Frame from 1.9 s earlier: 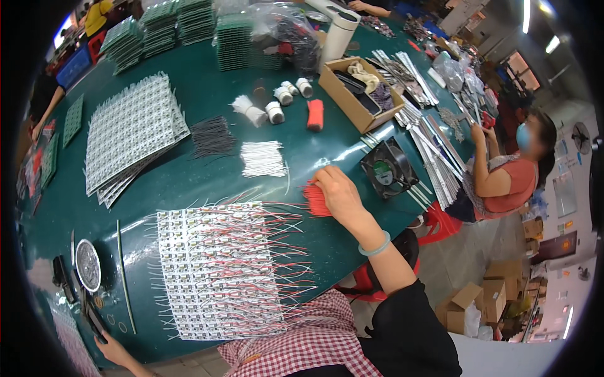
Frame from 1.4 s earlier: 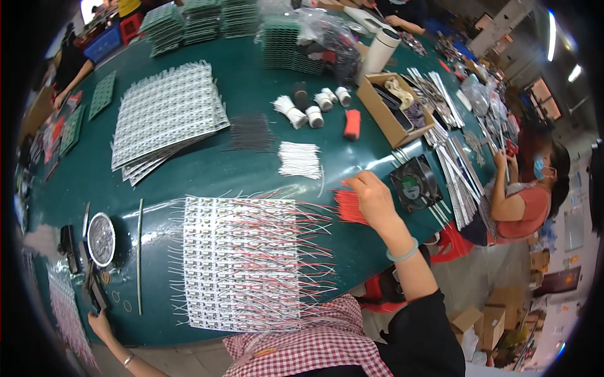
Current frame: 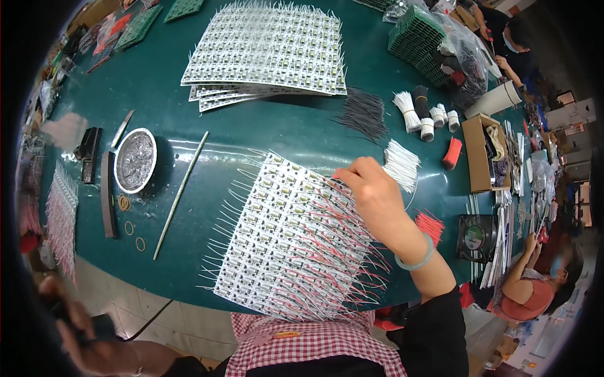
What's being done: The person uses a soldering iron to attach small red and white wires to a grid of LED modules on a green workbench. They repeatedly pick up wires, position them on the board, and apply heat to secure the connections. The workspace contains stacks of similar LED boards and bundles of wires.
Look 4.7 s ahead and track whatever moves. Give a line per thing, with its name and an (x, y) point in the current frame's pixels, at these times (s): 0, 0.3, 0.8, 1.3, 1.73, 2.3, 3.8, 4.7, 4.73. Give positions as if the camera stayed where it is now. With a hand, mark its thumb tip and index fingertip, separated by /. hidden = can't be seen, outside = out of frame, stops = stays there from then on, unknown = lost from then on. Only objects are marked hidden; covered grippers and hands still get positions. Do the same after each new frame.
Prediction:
dark green soldering gun: hidden (91, 229) (115, 210) (142, 211) (185, 213) (242, 221) (238, 219) (255, 220) (256, 219)
small bunch of red wires: (337, 178) (430, 175) (464, 225) (435, 189) (383, 183) (305, 174) hidden (304, 175) (304, 175)
right hand: (355, 185)/(345, 177) (437, 187)/(431, 177) (468, 229)/(467, 226) (442, 198)/(438, 192) (352, 172)/(353, 166) (318, 185)/(310, 172) (335, 162)/(336, 158) (324, 191)/(313, 172) (323, 191)/(313, 173)

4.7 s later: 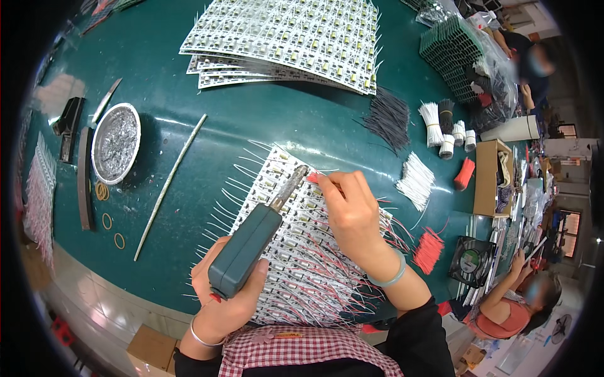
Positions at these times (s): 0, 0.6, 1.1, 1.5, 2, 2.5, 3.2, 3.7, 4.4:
dark green soldering gun: (257, 229) (263, 226) (265, 225) (263, 227) (252, 232) (249, 239) (255, 239) (242, 242) (241, 251)
small bunch of red wires: (314, 178) (315, 179) (314, 179) (312, 179) (314, 179) (305, 193) (305, 193) (304, 193) (301, 205)
left hand: (262, 265)/(251, 249) (265, 259)/(257, 248) (266, 255)/(258, 251) (263, 257)/(256, 251) (257, 264)/(248, 247) (255, 270)/(248, 256) (256, 268)/(249, 261) (249, 271)/(242, 259) (247, 280)/(240, 264)
right hand: (332, 199)/(325, 178) (331, 196)/(325, 177) (327, 195)/(324, 176) (326, 197)/(323, 177) (327, 198)/(325, 176) (321, 211)/(316, 188) (320, 211)/(316, 189) (318, 209)/(315, 190) (315, 222)/(313, 202)

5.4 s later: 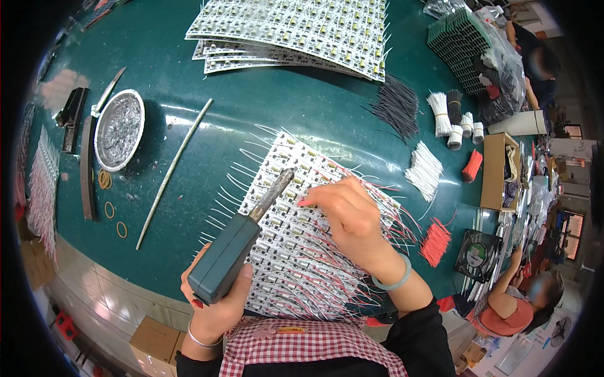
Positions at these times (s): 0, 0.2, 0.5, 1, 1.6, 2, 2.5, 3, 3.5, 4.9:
dark green soldering gun: (237, 238) (240, 240) (240, 239) (250, 243) (249, 243) (246, 243) (235, 249) (245, 255) (248, 255) (235, 267)
small bunch of red wires: (304, 203) (307, 195) (306, 195) (306, 193) (306, 192) (306, 191) (306, 204) (302, 204) (301, 204) (295, 215)
left hand: (246, 268)/(235, 249) (248, 269)/(237, 250) (249, 269)/(239, 252) (253, 272)/(245, 258) (250, 270)/(243, 262) (249, 274)/(242, 258) (243, 278)/(234, 259) (246, 283)/(239, 270) (247, 280)/(241, 273) (241, 293)/(234, 280)
right hand: (324, 208)/(316, 195) (325, 205)/(319, 189) (323, 208)/(317, 190) (322, 208)/(318, 188) (320, 205)/(317, 188) (321, 205)/(318, 188) (322, 221)/(317, 200) (317, 221)/(313, 200) (314, 219)/(312, 202) (313, 233)/(304, 214)

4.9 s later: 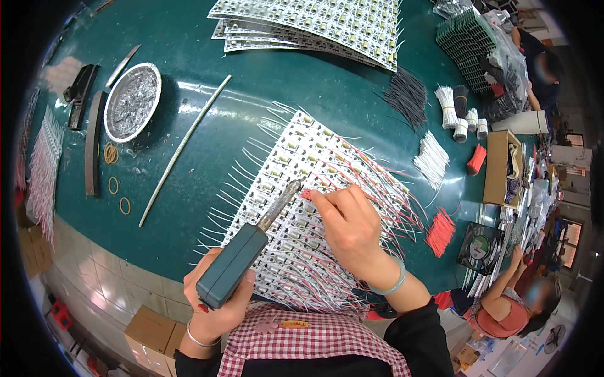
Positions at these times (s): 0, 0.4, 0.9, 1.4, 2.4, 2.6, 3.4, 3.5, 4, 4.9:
dark green soldering gun: (243, 246) (248, 247) (252, 247) (243, 252) (241, 259) (243, 258) (234, 261) (231, 263) (234, 268) (238, 269)
small bunch of red wires: (307, 194) (307, 193) (307, 193) (307, 193) (299, 208) (299, 207) (299, 207) (298, 212) (291, 219) (292, 218)
left hand: (248, 274)/(241, 260) (248, 273)/(242, 262) (251, 272)/(244, 265) (246, 278)/(240, 265) (243, 283)/(236, 273) (244, 283)/(237, 274) (238, 288)/(231, 274) (236, 290)/(230, 275) (237, 291)/(229, 281) (239, 291)/(232, 285)
right hand: (324, 213)/(317, 193) (327, 209)/(316, 192) (321, 209)/(318, 191) (321, 208)/(318, 191) (313, 223)/(308, 206) (311, 222)/(308, 206) (311, 221)/(310, 207) (315, 225)/(308, 211) (309, 231)/(299, 218) (307, 229)/(299, 218)

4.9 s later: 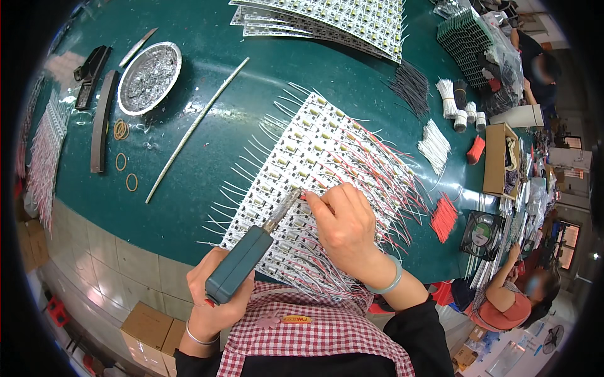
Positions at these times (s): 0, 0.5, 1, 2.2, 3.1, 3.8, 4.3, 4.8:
dark green soldering gun: (248, 247) (237, 249) (234, 254) (233, 262) (233, 269) (233, 269) (237, 266) (227, 272)
small bunch of red wires: (304, 196) (302, 196) (297, 206) (296, 208) (290, 217) stops
left hand: (248, 271)/(242, 264) (242, 276)/(235, 262) (240, 280)/(232, 266) (237, 284)/(230, 274) (235, 290)/(228, 279) (235, 291)/(228, 281) (240, 297)/(228, 274) (232, 293)/(226, 283)
right hand: (318, 208)/(311, 195) (315, 211)/(313, 195) (313, 221)/(309, 205) (310, 221)/(307, 208) (305, 232)/(298, 219) stops

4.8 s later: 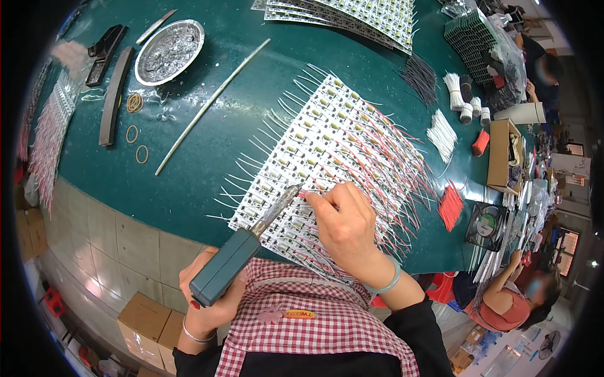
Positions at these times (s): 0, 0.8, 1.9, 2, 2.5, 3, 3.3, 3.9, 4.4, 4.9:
dark green soldering gun: (236, 250) (232, 255) (228, 257) (227, 258) (234, 258) (240, 256) (233, 259) (227, 264) stops
small bunch of red wires: (302, 194) (297, 207) (296, 205) (295, 206) (298, 205) (297, 204) (298, 205) (299, 215) (288, 216) (288, 218)
left hand: (240, 272)/(234, 261) (238, 280)/(230, 267) (235, 281)/(228, 268) (235, 281)/(228, 269) (238, 283)/(230, 271) (241, 280)/(234, 271) (238, 282)/(232, 274) (235, 288)/(227, 276) (233, 292)/(226, 280) (231, 292)/(225, 280)
right hand: (319, 209)/(310, 197) (310, 219)/(307, 208) (304, 228)/(299, 207) (310, 227)/(302, 208) (319, 215)/(307, 206) (317, 217)/(306, 206) (317, 218)/(307, 206) (317, 225)/(307, 215) (307, 230)/(295, 216) (307, 234)/(297, 219)

